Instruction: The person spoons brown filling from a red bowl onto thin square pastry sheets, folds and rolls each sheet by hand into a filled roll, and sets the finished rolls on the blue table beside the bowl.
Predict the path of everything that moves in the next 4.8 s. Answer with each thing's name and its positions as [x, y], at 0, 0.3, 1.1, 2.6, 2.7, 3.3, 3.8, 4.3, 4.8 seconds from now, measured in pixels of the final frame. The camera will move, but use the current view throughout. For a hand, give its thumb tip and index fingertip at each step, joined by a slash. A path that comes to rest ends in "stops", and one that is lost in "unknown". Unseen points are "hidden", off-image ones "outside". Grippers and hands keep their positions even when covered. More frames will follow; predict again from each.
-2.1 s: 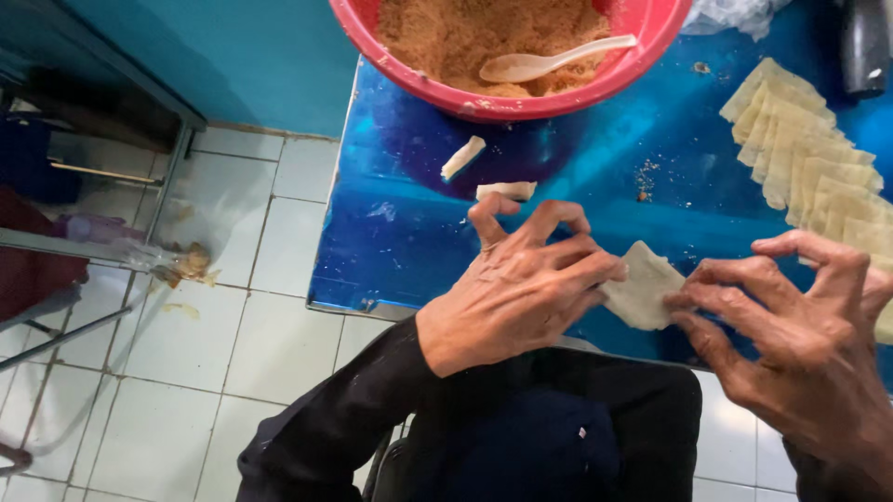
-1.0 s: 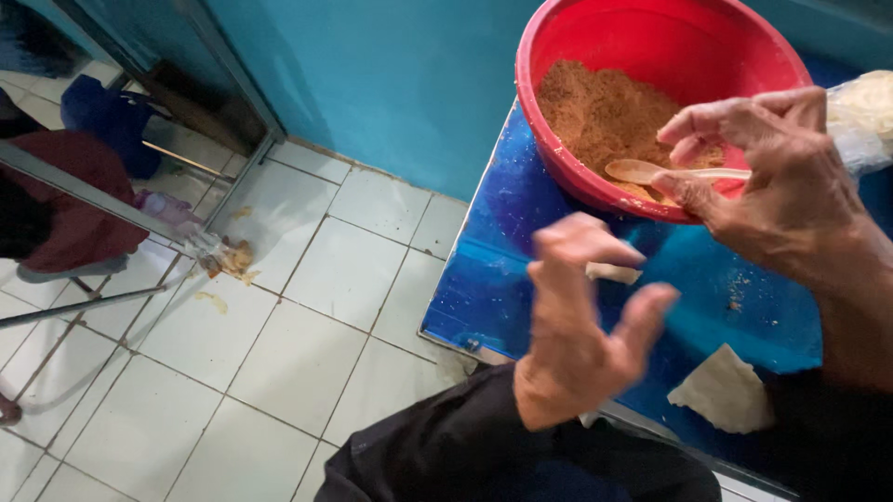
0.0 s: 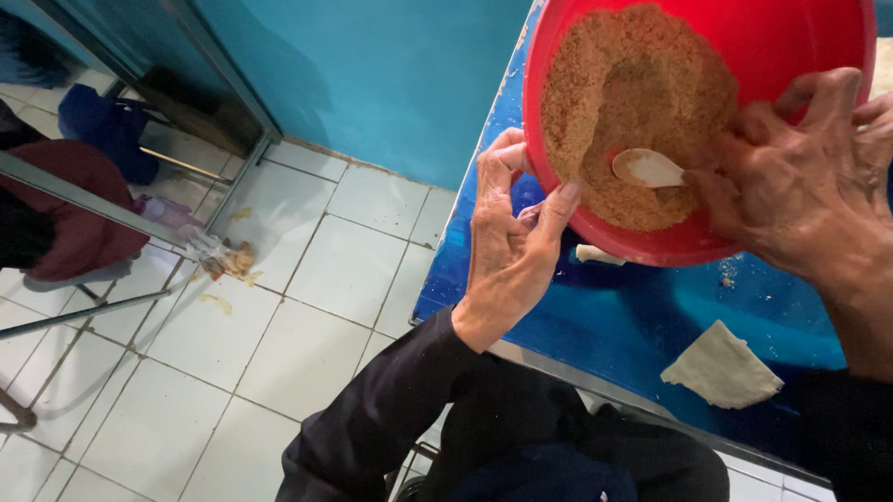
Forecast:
red plastic bowl of brown filling: [694, 112] [687, 110] [677, 74] [693, 57] stops
white plastic spoon: [666, 172] [690, 159] [676, 168] [773, 363] [764, 364] [764, 375] [851, 79] [688, 104] [688, 104]
thin square pastry sheet: [721, 368] [721, 368] [721, 368] [753, 365] [754, 366] [746, 366] [754, 371] [746, 380] [752, 387]
left hand: [581, 183]/[556, 154] [577, 181]/[554, 149] [560, 138]/[536, 112] [675, 382]/[680, 349] [674, 375]/[685, 353] [674, 386]/[677, 360] [680, 383]/[689, 356] [671, 387]/[662, 374] [674, 389]/[672, 376]
right hand: [704, 178]/[721, 155] [718, 155]/[738, 153] [724, 145]/[721, 143] [827, 398]/[857, 371] [832, 414]/[859, 391] [831, 418]/[856, 402] outside [751, 193]/[774, 112] [839, 439]/[860, 408]

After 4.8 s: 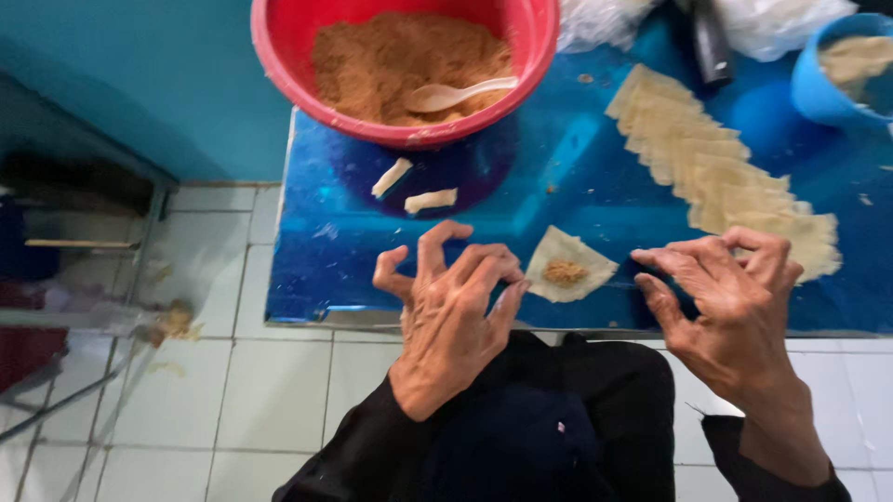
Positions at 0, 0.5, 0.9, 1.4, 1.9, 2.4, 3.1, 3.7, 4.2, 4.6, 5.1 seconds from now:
thin square pastry sheet: [567, 268] [569, 269] [564, 269] [565, 266] [567, 261] [567, 253] [564, 247] [562, 247] [562, 243] [551, 236] [555, 207]
left hand: [520, 288]/[512, 279] [530, 289]/[522, 284] [538, 286]/[537, 274] [537, 295]/[554, 280] [531, 286]/[542, 272] [535, 279]/[560, 242] [542, 270]/[553, 253] [543, 262]/[549, 250] [553, 259]/[558, 240] [526, 248]/[543, 211] [532, 239]/[538, 207]
right hand: [639, 281]/[642, 256] [619, 278]/[626, 271] [601, 284]/[590, 266] [586, 288]/[586, 263] [582, 316]/[583, 275] [589, 271]/[582, 246] [578, 272]/[568, 245] [577, 263]/[574, 244] [570, 246]/[568, 229] [579, 257]/[568, 218] [562, 236]/[560, 175]

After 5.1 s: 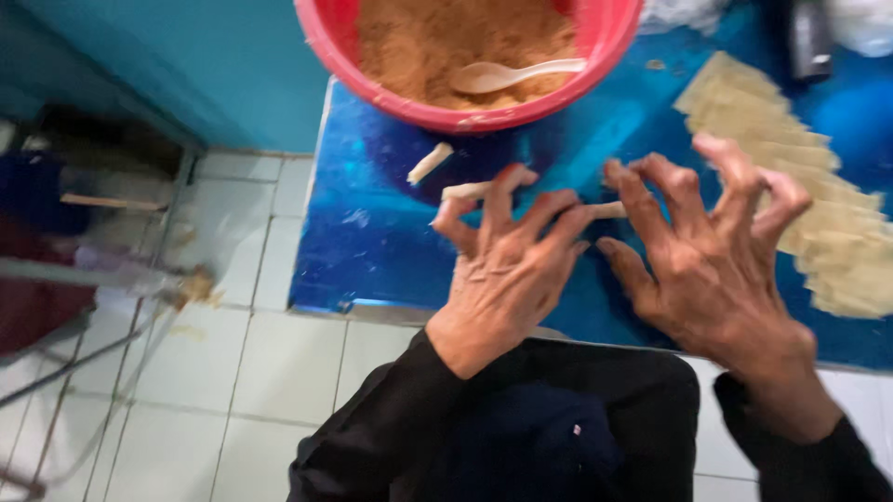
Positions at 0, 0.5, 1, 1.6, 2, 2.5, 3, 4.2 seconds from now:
white plastic spoon: [512, 74] [512, 74] [512, 74] [512, 74] [512, 74] [512, 74] [512, 74] [482, 52]
thin square pastry sheet: [601, 211] [543, 209] [429, 191] stops
thin square pastry sheet: [855, 272] [855, 272] outside outside outside [866, 241] [571, 259] [491, 234]
left hand: [576, 248]/[589, 214] [516, 215]/[520, 222] [444, 205]/[433, 193] [804, 395]/[843, 303] [790, 393]/[834, 299] [718, 340]/[757, 269] [543, 299]/[550, 253] [519, 270]/[511, 216]
right hand: [609, 245]/[616, 178] [867, 320]/[878, 297] [885, 303]/outside outside outside [886, 181]/[851, 188] [583, 285]/[585, 258] [519, 64]/[527, 31]

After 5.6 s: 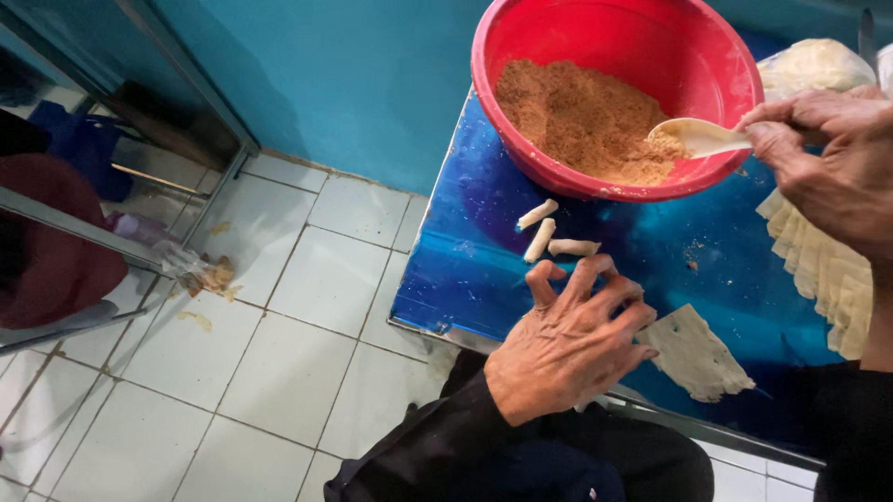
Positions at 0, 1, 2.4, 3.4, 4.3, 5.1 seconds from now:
white plastic spoon: [712, 138] [744, 376] [664, 192] stops
thin square pastry sheet: [694, 354] [720, 384] stops
left hand: [645, 365]/[646, 318] [662, 388]/[668, 350] [663, 385]/[671, 360] [682, 390]/[703, 352] [687, 398]/[709, 359] [680, 401]/[720, 364]
right hand: [753, 118]/[743, 114] [784, 388]/[793, 378] [747, 224]/[737, 187] [755, 418]/[779, 410] [756, 396]/[783, 395] [736, 413]/[755, 385]

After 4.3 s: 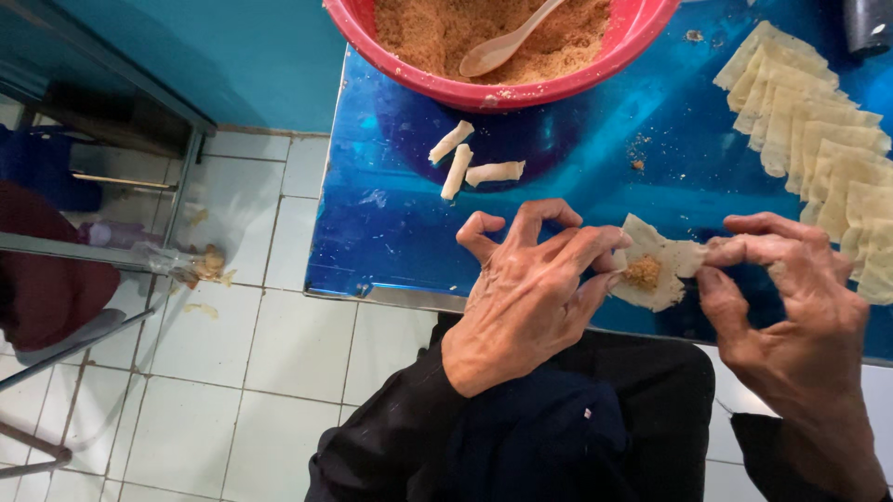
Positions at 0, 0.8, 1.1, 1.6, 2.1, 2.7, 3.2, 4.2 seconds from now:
thin square pastry sheet: [649, 265] [644, 265] [643, 265] [645, 259] [642, 248] [646, 238] [644, 234] [643, 228]
left hand: [608, 287]/[622, 240] [602, 292]/[634, 243] [604, 295]/[632, 270] [607, 289]/[627, 271] [604, 277]/[635, 256] [618, 269]/[638, 253] [622, 264]/[644, 238] [620, 255]/[633, 235]
right hand: [692, 272]/[719, 264] [672, 294]/[685, 260] [672, 300]/[668, 270] [664, 324]/[656, 276] [665, 287]/[667, 261] [664, 290]/[660, 260] [663, 270]/[656, 241] [673, 248]/[661, 226]

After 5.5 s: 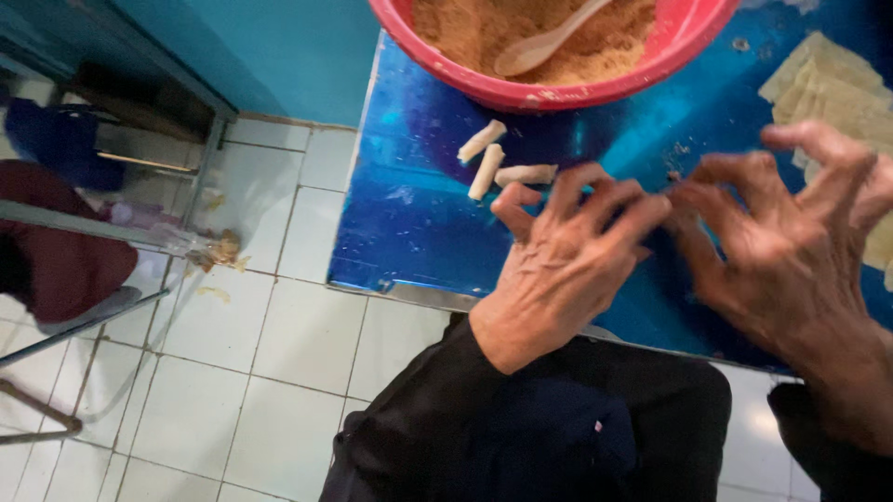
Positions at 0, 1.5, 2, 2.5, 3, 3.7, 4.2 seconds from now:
white plastic spoon: [550, 40] [550, 40] [550, 40] [550, 40] [549, 19] [553, 3] [740, 83]
thin square pastry sheet: [667, 212] [498, 157] stops
thin square pastry sheet: hidden outside [721, 240] [685, 237] [664, 221] [660, 231] [668, 245]
left hand: [630, 247]/[663, 200] outside [646, 291]/[690, 212] [612, 263]/[627, 249] [602, 252]/[624, 228] [597, 264]/[627, 224] [609, 270]/[619, 246]
right hand: [685, 220]/[692, 205] outside [721, 238]/[741, 234] [673, 31]/[684, 6] [568, 44]/outside outside [834, 76]/[801, 91]

